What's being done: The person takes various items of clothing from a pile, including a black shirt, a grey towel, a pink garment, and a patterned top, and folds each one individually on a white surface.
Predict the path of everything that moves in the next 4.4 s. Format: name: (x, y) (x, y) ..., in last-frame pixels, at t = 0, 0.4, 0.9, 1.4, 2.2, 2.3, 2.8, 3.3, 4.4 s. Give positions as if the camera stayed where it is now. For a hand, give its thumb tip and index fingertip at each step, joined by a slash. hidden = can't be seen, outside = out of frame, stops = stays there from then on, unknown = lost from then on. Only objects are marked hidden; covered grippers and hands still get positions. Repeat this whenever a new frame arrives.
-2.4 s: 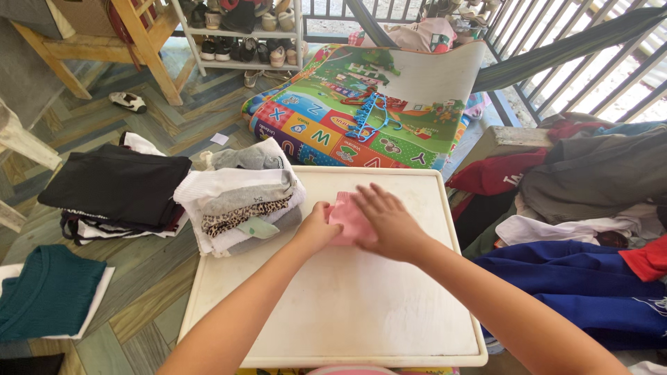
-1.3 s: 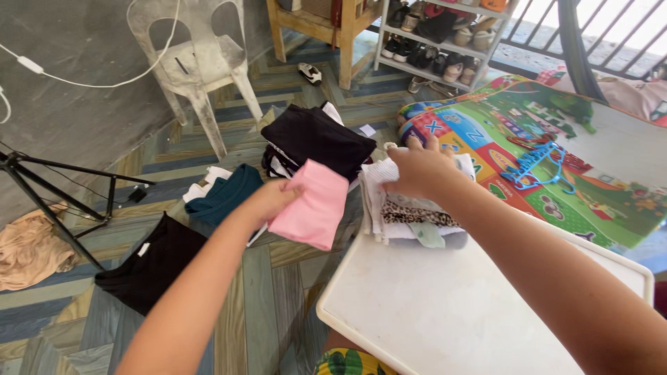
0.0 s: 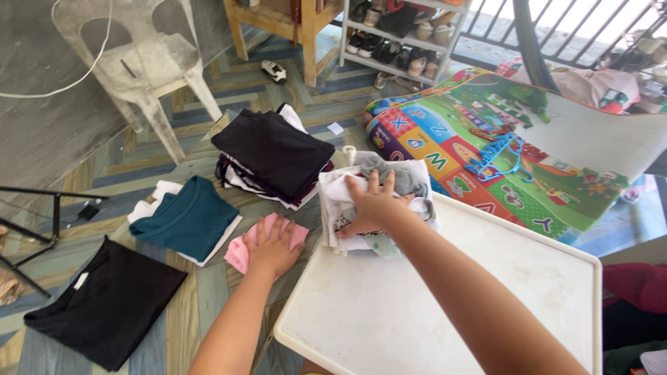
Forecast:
pink folded garment: (266, 244) (280, 254) (316, 342) stops
left hand: (302, 246)/(291, 223) (306, 251)/(292, 222) (319, 227)/(308, 196) (560, 277)/(592, 227) unknown
right hand: (340, 242)/(348, 176) (345, 244)/(354, 178) (357, 251)/(363, 178) (573, 293)/(604, 199) unknown

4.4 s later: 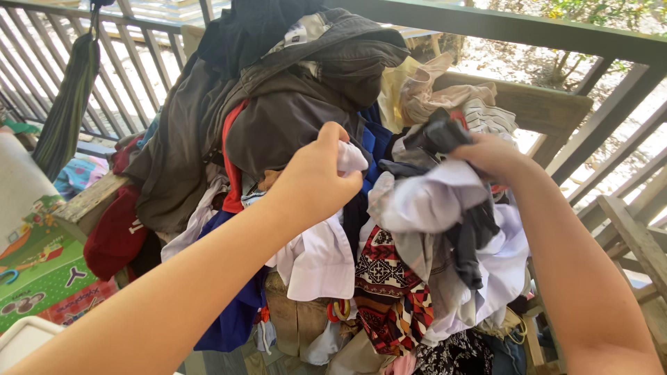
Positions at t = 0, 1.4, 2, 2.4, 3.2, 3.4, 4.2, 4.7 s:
white sock with black stripes: (350, 158) (355, 211) (287, 181) (205, 143) outside outside outside outside
blue camouflage tank top: (443, 151) (289, 149) (261, 142) (166, 118) outside outside outside outside
pale lavender-white shirt: (464, 219) (446, 229) (446, 229) (446, 229) hidden hidden hidden hidden
left hand: (357, 168)/(344, 135) (357, 154)/(349, 176) (272, 128)/(274, 146) (175, 98)/(203, 128) outside outside outside outside
right hand: (451, 161)/(448, 155) (372, 194)/(358, 122) (437, 181)/(415, 149) (357, 155)/(347, 98) outside outside outside outside

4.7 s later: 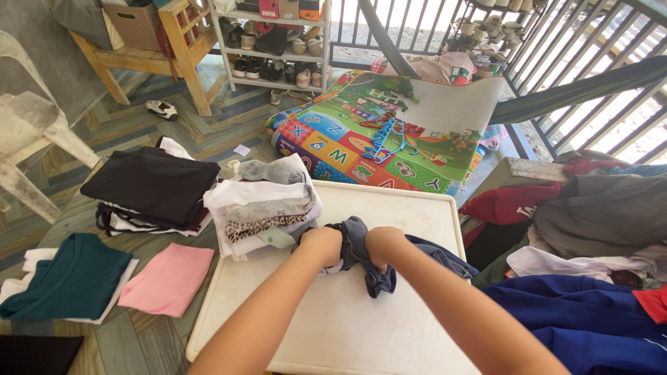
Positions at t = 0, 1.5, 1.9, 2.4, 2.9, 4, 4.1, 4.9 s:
white sock with black stripes: (332, 267) (343, 213) (286, 203) (270, 189) (257, 186) stops
blue camouflage tank top: (375, 255) (383, 249) (383, 249) (383, 249) (394, 250) (381, 207) (358, 213) (367, 240)
left hand: (330, 257)/(331, 250) (318, 193)/(352, 208) (299, 206)/(304, 196) (294, 195)/(273, 166) (333, 195)/(319, 161) (361, 159)/(368, 152) (371, 147)/(365, 144) (362, 204)/(360, 202)
right hand: (387, 275)/(383, 258) (360, 219)/(356, 202) (343, 203)/(340, 187) (366, 187)/(364, 185) (409, 236)/(413, 218) (427, 179)/(423, 182) (393, 192)/(391, 191) (393, 178)/(382, 181)

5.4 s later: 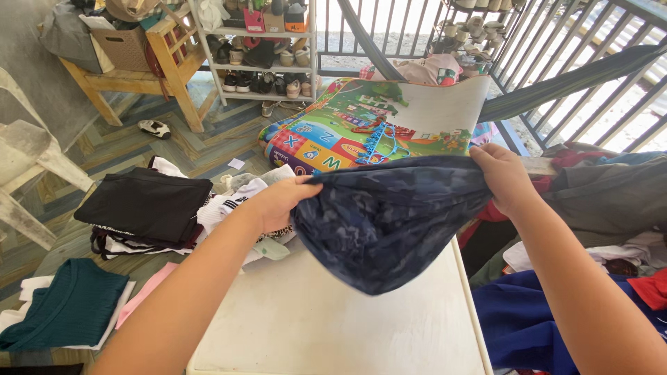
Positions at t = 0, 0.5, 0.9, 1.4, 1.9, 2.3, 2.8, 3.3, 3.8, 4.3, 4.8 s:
blue camouflage tank top: (384, 219) (381, 229) (382, 221) (399, 191) (385, 198) (416, 208) (393, 225) (399, 213) (384, 223) (401, 216) (386, 188)
left hand: (326, 191)/(337, 190) (356, 215)/(354, 198) (338, 162)/(357, 170) (381, 135)/(405, 151) (310, 168)/(318, 166) (406, 197)/(390, 180) (373, 152)/(379, 154) (315, 138)/(324, 147) (321, 133)/(324, 138) (377, 158)/(373, 160) (313, 66)/(334, 76)
right hand: (471, 144)/(464, 151) (415, 191)/(407, 182) (425, 204)/(427, 192) (355, 226)/(344, 230) (503, 163)/(467, 141) (429, 189)/(409, 126) (389, 221)/(384, 188) (468, 170)/(477, 169) (448, 204)/(441, 187) (442, 141)/(456, 100) (447, 239)/(434, 223)

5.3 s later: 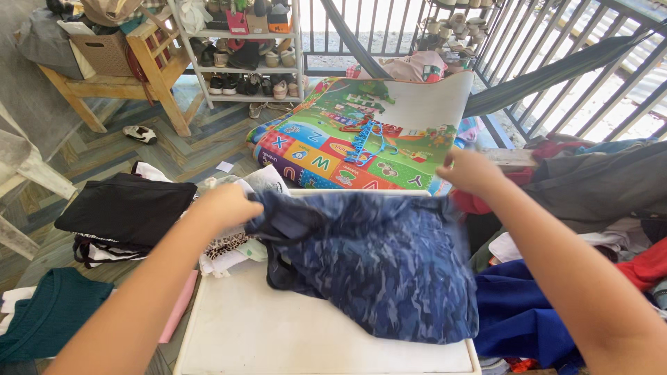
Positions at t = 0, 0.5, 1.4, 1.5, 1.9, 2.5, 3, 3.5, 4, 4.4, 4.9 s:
blue camouflage tank top: (380, 260) (381, 264) (387, 228) (392, 222) (411, 184) (407, 191) (416, 188) (387, 198) (354, 205) (352, 222) (377, 222)
left hand: (257, 207)/(243, 209) (338, 240)/(338, 238) (308, 193)/(306, 175) (305, 176)/(299, 163) (320, 197)/(317, 184) (257, 174)/(252, 161) (271, 197)/(280, 185) (217, 204)/(223, 191) (173, 206)/(149, 209) (197, 223)/(197, 213) (262, 330)/(250, 325)
right hand: (439, 172)/(449, 168) (444, 236)/(451, 240) (527, 150)/(516, 128) (533, 138)/(525, 122) (604, 45)/(601, 38) (618, 55)/(619, 54) (624, 59)/(625, 60) (589, 84)/(589, 85) (570, 87)/(572, 88) (546, 103)/(540, 103) (533, 73)/(530, 69)

